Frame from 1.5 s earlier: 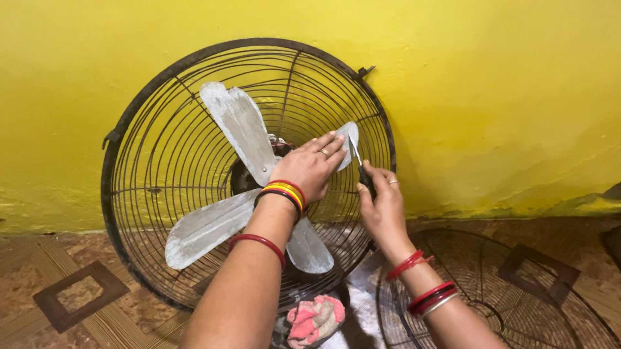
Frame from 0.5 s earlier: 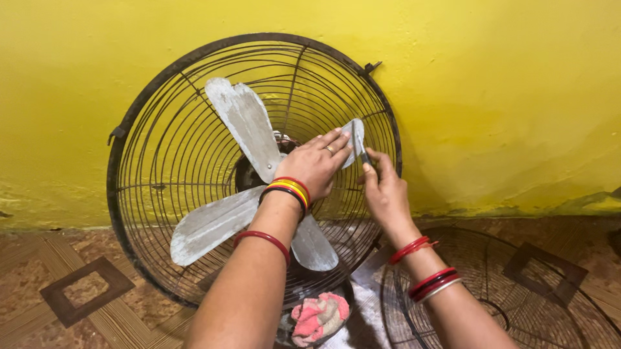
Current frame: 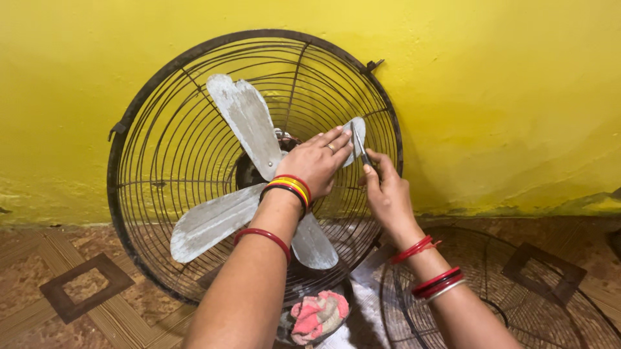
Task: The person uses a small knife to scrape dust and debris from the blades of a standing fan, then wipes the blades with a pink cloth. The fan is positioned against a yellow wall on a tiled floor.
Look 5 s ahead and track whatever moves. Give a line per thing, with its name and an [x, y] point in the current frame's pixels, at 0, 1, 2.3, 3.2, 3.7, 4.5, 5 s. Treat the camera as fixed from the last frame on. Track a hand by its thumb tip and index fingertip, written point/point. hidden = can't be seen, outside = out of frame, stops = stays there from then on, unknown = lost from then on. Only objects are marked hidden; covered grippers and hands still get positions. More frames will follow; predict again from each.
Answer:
small black-handled knife: [365, 157] [372, 154] [375, 149] [373, 150] [371, 163] [372, 171] [367, 174]
right hand: [369, 166]/[370, 151] [373, 173]/[378, 149] [375, 174]/[379, 146] [373, 168]/[379, 145] [368, 182]/[376, 160] [368, 184]/[378, 161] [362, 188]/[375, 166]

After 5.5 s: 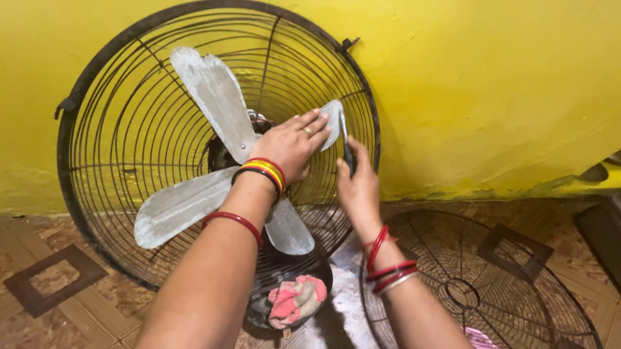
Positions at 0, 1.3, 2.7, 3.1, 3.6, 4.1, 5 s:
small black-handled knife: [346, 143] [346, 166] [346, 145] [339, 151] [336, 160] [338, 155] [335, 155]
right hand: [339, 163]/[351, 142] [340, 180]/[348, 163] [342, 164]/[351, 142] [340, 170]/[346, 144] [334, 173]/[342, 147] [335, 180]/[342, 156] [334, 166]/[343, 141]

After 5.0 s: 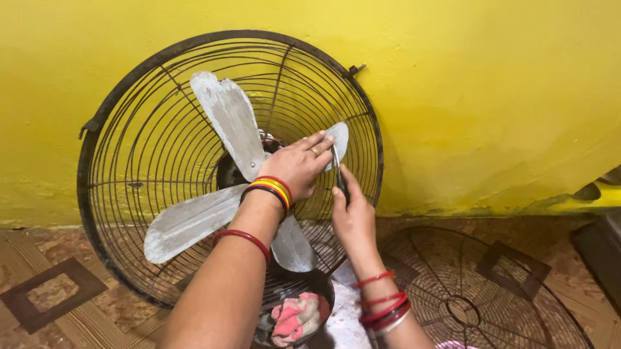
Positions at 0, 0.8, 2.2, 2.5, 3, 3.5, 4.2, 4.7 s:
small black-handled knife: [339, 172] [342, 161] [353, 156] [347, 159] [352, 152] [351, 173] [363, 173] [339, 190]
right hand: [338, 182]/[347, 159] [345, 176]/[345, 158] [355, 170]/[356, 149] [350, 175]/[351, 155] [350, 175]/[355, 152] [349, 193]/[357, 169] [362, 182]/[364, 172] [334, 218]/[344, 190]

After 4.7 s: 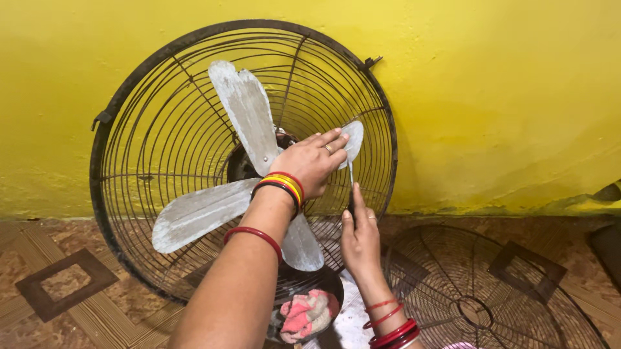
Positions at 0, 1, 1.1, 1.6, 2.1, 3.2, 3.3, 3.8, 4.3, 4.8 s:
small black-handled knife: [352, 186] [352, 180] [350, 179] [352, 171] [353, 167] [360, 176] [361, 170] [360, 162] [362, 152] [356, 171]
left hand: [320, 175]/[341, 153] [325, 170]/[352, 134] [324, 176]/[347, 127] [325, 179]/[346, 125] [327, 178]/[348, 125] [325, 177]/[349, 126] [326, 177]/[349, 126] [328, 174]/[346, 122] stops
right hand: [346, 214]/[358, 186] [348, 206]/[356, 182] [347, 203]/[356, 178] [349, 191]/[357, 165] [354, 181]/[361, 157] [356, 188]/[365, 164] [356, 187]/[365, 164] [356, 188]/[365, 165] [359, 176]/[367, 152] [353, 187]/[361, 162]

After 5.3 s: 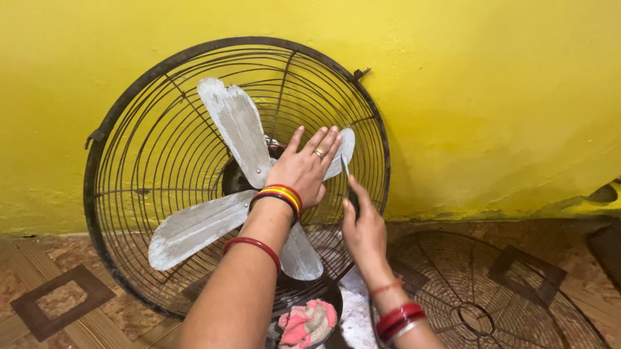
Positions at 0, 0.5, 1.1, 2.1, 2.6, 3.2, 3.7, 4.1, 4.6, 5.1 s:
small black-handled knife: [348, 180] [350, 165] [351, 177] [356, 172] [356, 182] [359, 170] [360, 174] [362, 174] [359, 178] [356, 183]
right hand: [345, 198]/[353, 173] [348, 188]/[355, 166] [348, 194]/[358, 171] [350, 197]/[360, 177] [352, 194]/[362, 172] [355, 195]/[363, 173] [355, 195]/[363, 172] [357, 197]/[366, 174] [355, 195]/[364, 172] [352, 198]/[361, 175]

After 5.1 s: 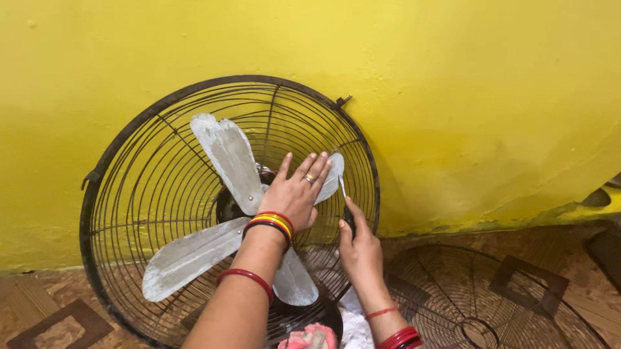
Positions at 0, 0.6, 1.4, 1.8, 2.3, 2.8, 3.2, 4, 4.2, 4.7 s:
small black-handled knife: [345, 203] [341, 195] [345, 195] [343, 184] [342, 187] [344, 185] [348, 187] [352, 199] [351, 212] [363, 207]
right hand: [342, 218]/[350, 195] [339, 215]/[345, 191] [341, 221]/[347, 195] [343, 201]/[346, 180] [342, 203]/[343, 181] [346, 203]/[348, 181] [348, 205]/[353, 180] [351, 221]/[355, 198] [351, 231]/[356, 205] [359, 221]/[370, 196]

